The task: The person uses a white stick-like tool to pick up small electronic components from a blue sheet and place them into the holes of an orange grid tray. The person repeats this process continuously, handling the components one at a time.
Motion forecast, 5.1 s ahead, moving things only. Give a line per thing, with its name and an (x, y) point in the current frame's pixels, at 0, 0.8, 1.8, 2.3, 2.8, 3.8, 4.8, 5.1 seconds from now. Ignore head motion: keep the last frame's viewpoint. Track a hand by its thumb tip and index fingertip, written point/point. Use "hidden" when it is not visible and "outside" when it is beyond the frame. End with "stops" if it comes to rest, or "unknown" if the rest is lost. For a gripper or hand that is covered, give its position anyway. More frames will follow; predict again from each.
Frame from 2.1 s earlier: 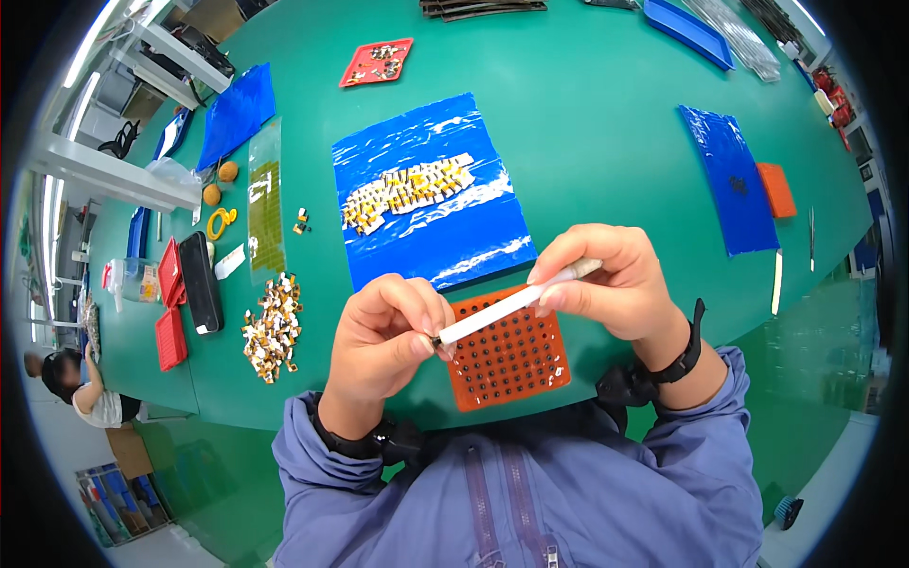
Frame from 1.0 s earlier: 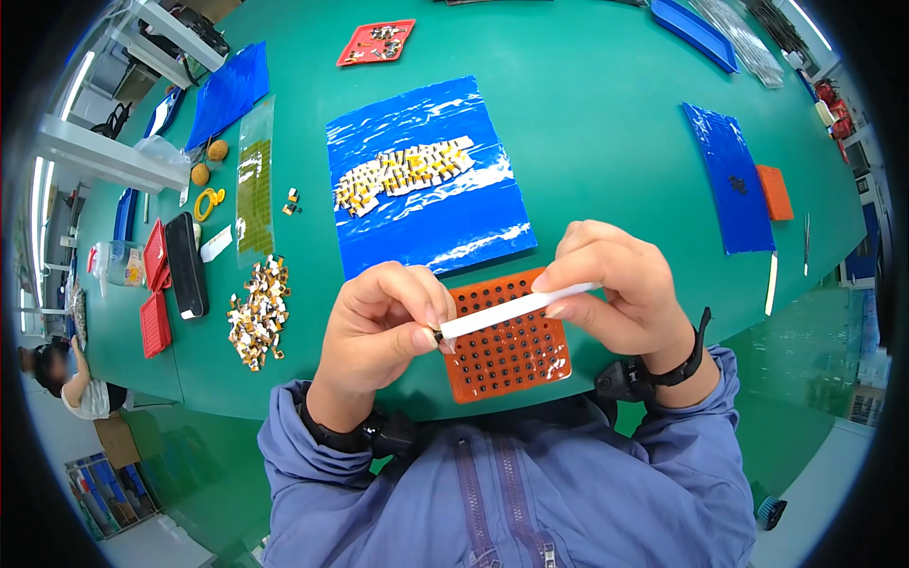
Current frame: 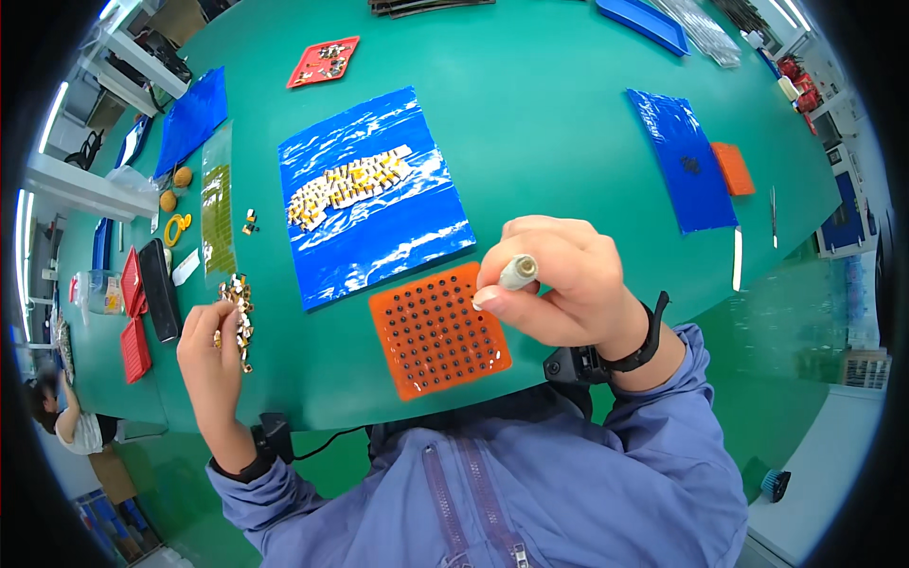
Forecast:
white stick tool: (517, 274) (550, 221) (547, 218) (530, 229) (454, 293) (450, 303) (448, 311) (447, 304)
small flex-cable component: hidden hidden (301, 209) (319, 253) (360, 339) (371, 350) (370, 356) (364, 334)
left hand: (236, 316)/(233, 312) (658, 537)/(724, 557) (319, 215)/(304, 209) (341, 236)/(333, 230) (343, 335)/(341, 322) (363, 350)/(352, 338) (362, 353)/(359, 343) (359, 329)/(351, 322)
right hand: (476, 297)/(505, 286) (550, 204)/(552, 199) (537, 209)/(547, 212) (534, 232)/(536, 219) (483, 298)/(473, 273) (472, 299)/(469, 285) (470, 301)/(465, 295) (469, 303)/(463, 291)

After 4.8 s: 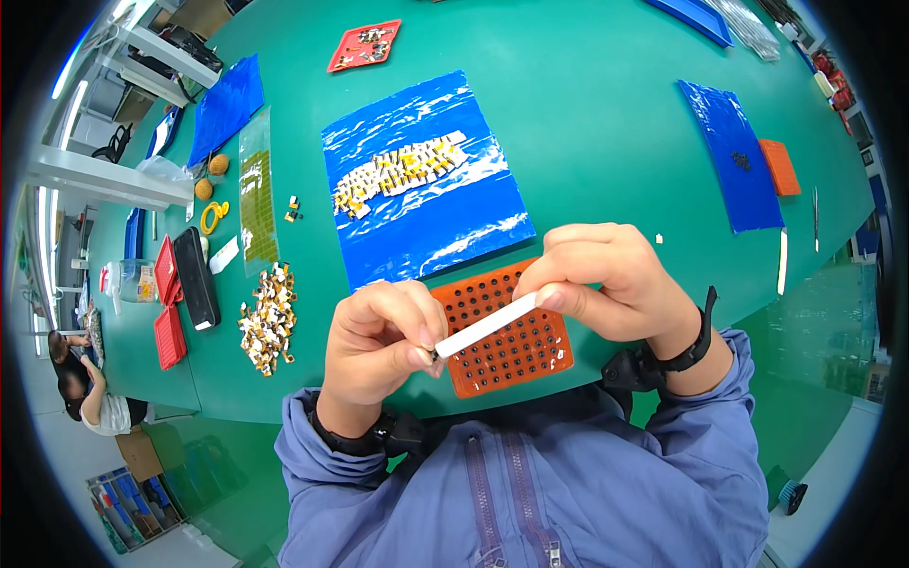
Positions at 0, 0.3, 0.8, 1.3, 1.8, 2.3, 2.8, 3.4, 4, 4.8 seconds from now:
white stick tool: (514, 310) (514, 302) (593, 279) (583, 272) (595, 241) (591, 228) (530, 272) (520, 290) (521, 295) (519, 299)
small flex-cable component: (432, 355) (426, 331) (436, 280) (435, 278) hidden hidden hidden hidden hidden hidden
small flex-cable component: hidden hidden hidden hidden hidden (345, 207) (417, 315) (428, 337) (433, 343) (437, 346)
left hand: (424, 353)/(419, 341) (421, 327)/(411, 318) (433, 297)/(423, 289) (422, 282)/(415, 276) (300, 275)/(293, 268) (365, 210)/(353, 201) (403, 308)/(394, 299) (412, 334)/(406, 323) (423, 340)/(415, 327) (424, 346)/(416, 335)
right hand: (538, 299)/(532, 293) (537, 301)/(531, 289) (557, 295)/(577, 281) (557, 284)/(574, 263) (600, 229)/(598, 220) (591, 219)/(589, 212) (562, 278)/(556, 254) (551, 293)/(542, 272) (546, 286)/(539, 274) (541, 299)/(535, 276)

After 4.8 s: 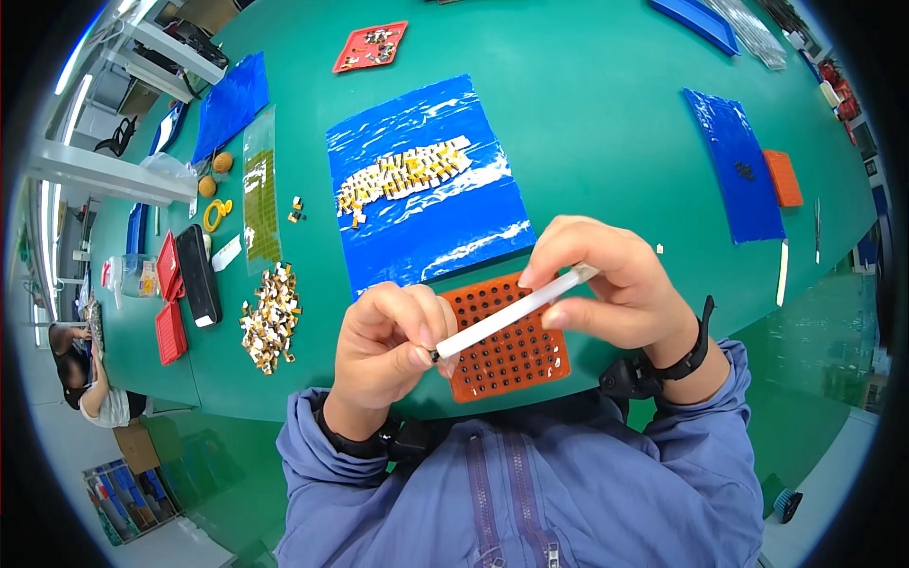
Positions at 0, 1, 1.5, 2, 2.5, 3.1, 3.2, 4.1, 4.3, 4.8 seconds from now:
white stick tool: (517, 310) (509, 316) (517, 313) (565, 278) (550, 282) (594, 194) (583, 206) (570, 251) (546, 268) (521, 285)
small flex-cable component: (435, 355) (431, 357) (433, 353) (415, 308) (438, 291) hidden hidden hidden hidden hidden
small flex-cable component: hidden hidden hidden hidden hidden hidden hidden hidden (421, 308) (429, 327)
left hand: (422, 355)/(414, 343) (420, 356)/(414, 344) (427, 350)/(418, 343) (404, 304)/(399, 300) (424, 289)/(418, 288) (297, 283)/(293, 280) (296, 297)/(289, 290) (396, 261)/(384, 254) (415, 306)/(408, 295) (417, 322)/(410, 312)
right hand: (539, 310)/(533, 288) (535, 315)/(531, 293) (540, 312)/(535, 297) (573, 297)/(580, 275) (517, 295)/(564, 292) (596, 169)/(598, 176) (583, 180)/(587, 186) (575, 251)/(573, 240) (567, 277)/(563, 255) (546, 292)/(541, 267)

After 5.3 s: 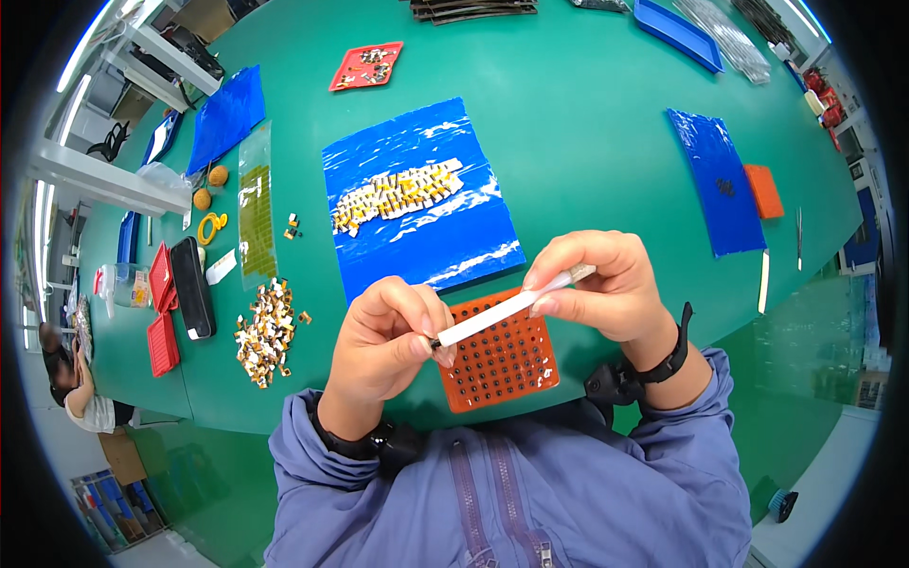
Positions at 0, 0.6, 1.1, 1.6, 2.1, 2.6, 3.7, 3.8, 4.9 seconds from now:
white stick tool: (516, 304) (521, 300) (519, 297) (518, 301) (521, 302) (550, 283) (565, 265) (563, 266) (523, 298)
small flex-cable component: (420, 335) (410, 329) (440, 355) (436, 355) (441, 353) (435, 355) (420, 321) (422, 325) (452, 364)
right hand: (537, 309)/(533, 285) (545, 308)/(542, 283) (542, 305)/(542, 284) (541, 305)/(543, 288) (548, 298)/(550, 291) (571, 287)/(573, 267) (601, 258)/(581, 246) (599, 261)/(580, 247) (544, 297)/(542, 281)

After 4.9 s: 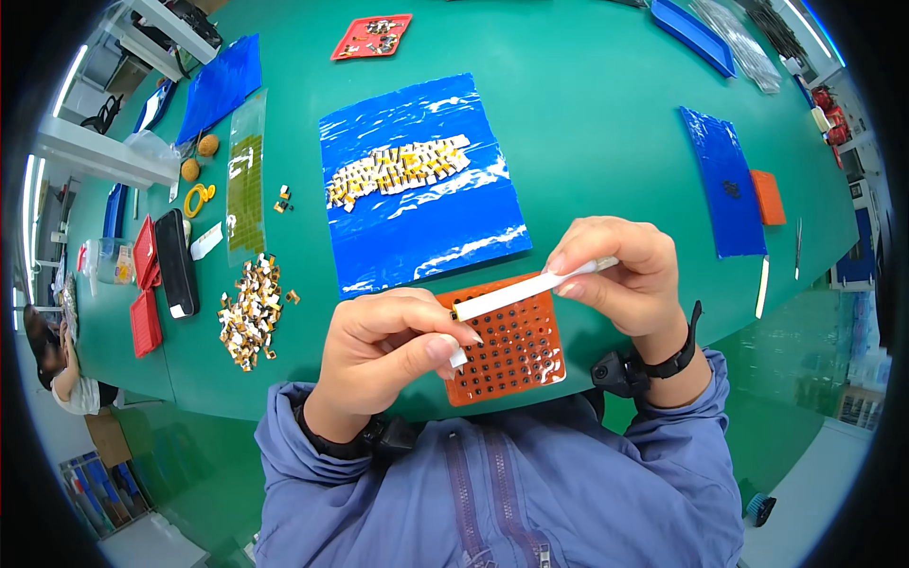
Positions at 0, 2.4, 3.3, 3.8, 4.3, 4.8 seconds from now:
white stick tool: (535, 285) (528, 291) (529, 294) (543, 257) (529, 309) (524, 314)
left hand: (445, 343)/(463, 337) (439, 331)/(459, 328) (449, 341)/(459, 334) (448, 346)/(453, 321) (427, 351)/(407, 331) (446, 359)/(425, 339)
right hand: (558, 286)/(558, 268) (555, 287)/(549, 275) (555, 289)/(549, 277) (572, 266)/(567, 248) (555, 310)/(551, 293) (550, 308)/(543, 292)

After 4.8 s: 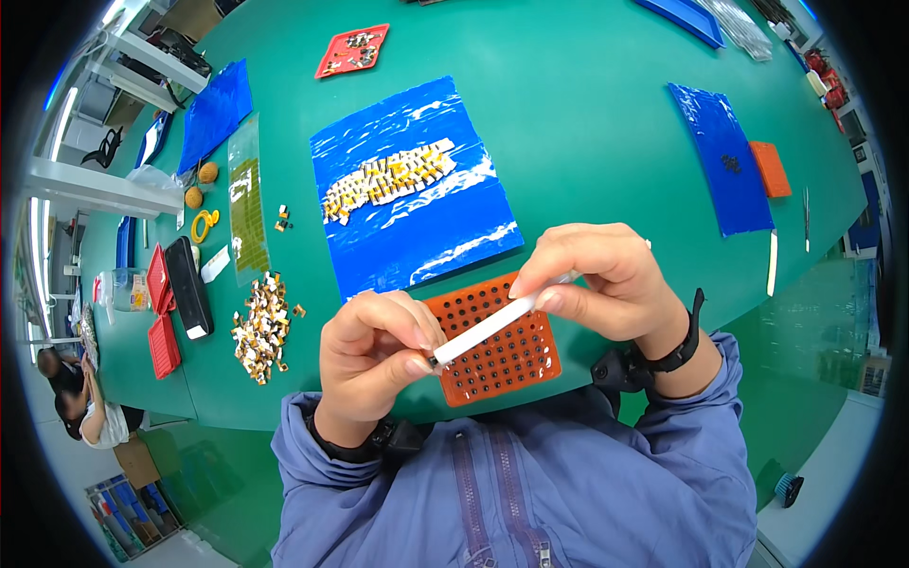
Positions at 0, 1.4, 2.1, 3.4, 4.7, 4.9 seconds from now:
white stick tool: (508, 314) (504, 319) (511, 303) (601, 215) (580, 206) (576, 205)
small flex-cable component: (433, 362) (433, 364) (425, 330) (443, 283) hidden hidden
left hand: (431, 362)/(411, 344) (427, 364)/(416, 350) (418, 325)/(408, 321) (436, 290)/(432, 282) (342, 218)/(331, 205) (340, 224)/(330, 213)
right hand: (535, 306)/(526, 291) (530, 310)/(521, 300) (526, 301)/(520, 284) (605, 197)/(597, 198) (580, 178)/(572, 181) (577, 179)/(569, 181)

